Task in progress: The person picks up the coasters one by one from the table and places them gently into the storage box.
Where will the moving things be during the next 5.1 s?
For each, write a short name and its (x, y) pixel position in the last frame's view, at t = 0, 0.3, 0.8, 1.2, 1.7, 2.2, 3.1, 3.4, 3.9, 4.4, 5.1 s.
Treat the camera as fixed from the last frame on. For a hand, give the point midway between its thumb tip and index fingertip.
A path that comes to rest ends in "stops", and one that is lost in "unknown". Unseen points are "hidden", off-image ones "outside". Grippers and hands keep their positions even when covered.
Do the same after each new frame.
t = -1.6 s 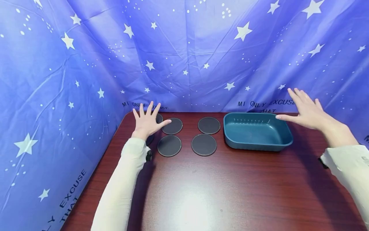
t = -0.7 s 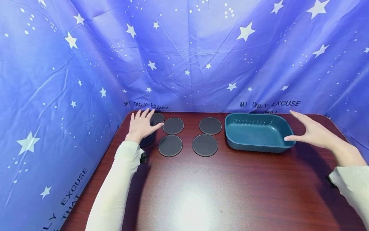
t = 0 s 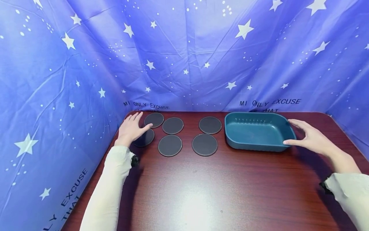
round black coaster: (144, 137) (144, 137) (144, 137) (144, 137) (144, 137) (145, 135) (144, 134) (146, 135) (148, 131) (160, 126) (180, 123)
left hand: (148, 119) (143, 120) (139, 129) (138, 136) (141, 138) (142, 136) (136, 134) (137, 135) (139, 132) (150, 127) (171, 122)

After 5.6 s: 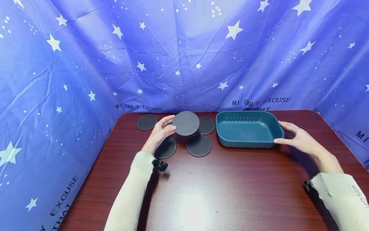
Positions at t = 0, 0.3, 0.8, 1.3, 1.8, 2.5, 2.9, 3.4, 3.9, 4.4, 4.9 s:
round black coaster: (186, 123) (193, 122) (206, 120) (224, 121) (241, 126) (248, 132) stops
left hand: (177, 122) (183, 120) (197, 118) (216, 118) (235, 121) (243, 127) (246, 123) (242, 119) (224, 119) (190, 122) (168, 129)

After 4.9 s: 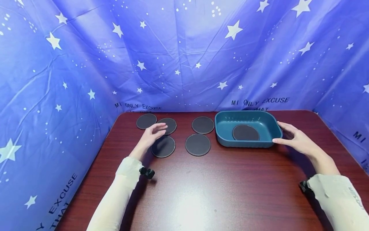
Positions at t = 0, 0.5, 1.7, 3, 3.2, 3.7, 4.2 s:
round black coaster: (163, 146) (163, 146) (166, 148) (179, 138) (183, 135) (197, 128) (213, 123)
left hand: (167, 128) (158, 135) (164, 147) (172, 134) (176, 131) (190, 124) (206, 118)

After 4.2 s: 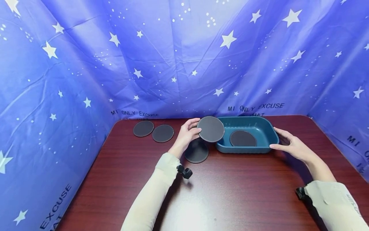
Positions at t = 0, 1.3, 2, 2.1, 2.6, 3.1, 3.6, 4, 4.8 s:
round black coaster: (210, 129) (241, 136) (241, 139) stops
left hand: (203, 124) (237, 129) (239, 131) (238, 130) (236, 125) (219, 124) (193, 134) (190, 144) (193, 150)

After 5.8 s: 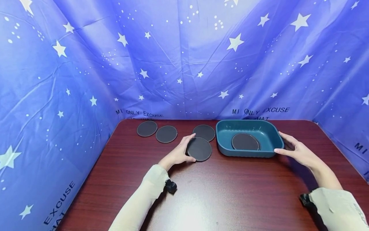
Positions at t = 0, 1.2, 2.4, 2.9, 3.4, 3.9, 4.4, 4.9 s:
round black coaster: (199, 150) (195, 135) (227, 130) (238, 137) (243, 140) stops
left hand: (198, 147) (189, 132) (220, 123) (232, 129) (240, 133) (243, 131) (240, 124) (226, 117)

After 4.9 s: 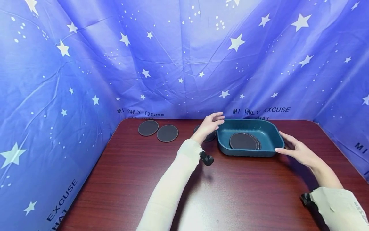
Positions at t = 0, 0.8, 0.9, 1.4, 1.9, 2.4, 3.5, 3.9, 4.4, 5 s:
round black coaster: (205, 133) (205, 133) (205, 133) (205, 133) (205, 133) (204, 130) (197, 128) (193, 126) (193, 121) (215, 122)
left hand: (227, 117) (204, 119) (202, 120) (200, 128) (204, 131) (207, 131) (195, 128) (191, 127) (190, 120) (209, 119)

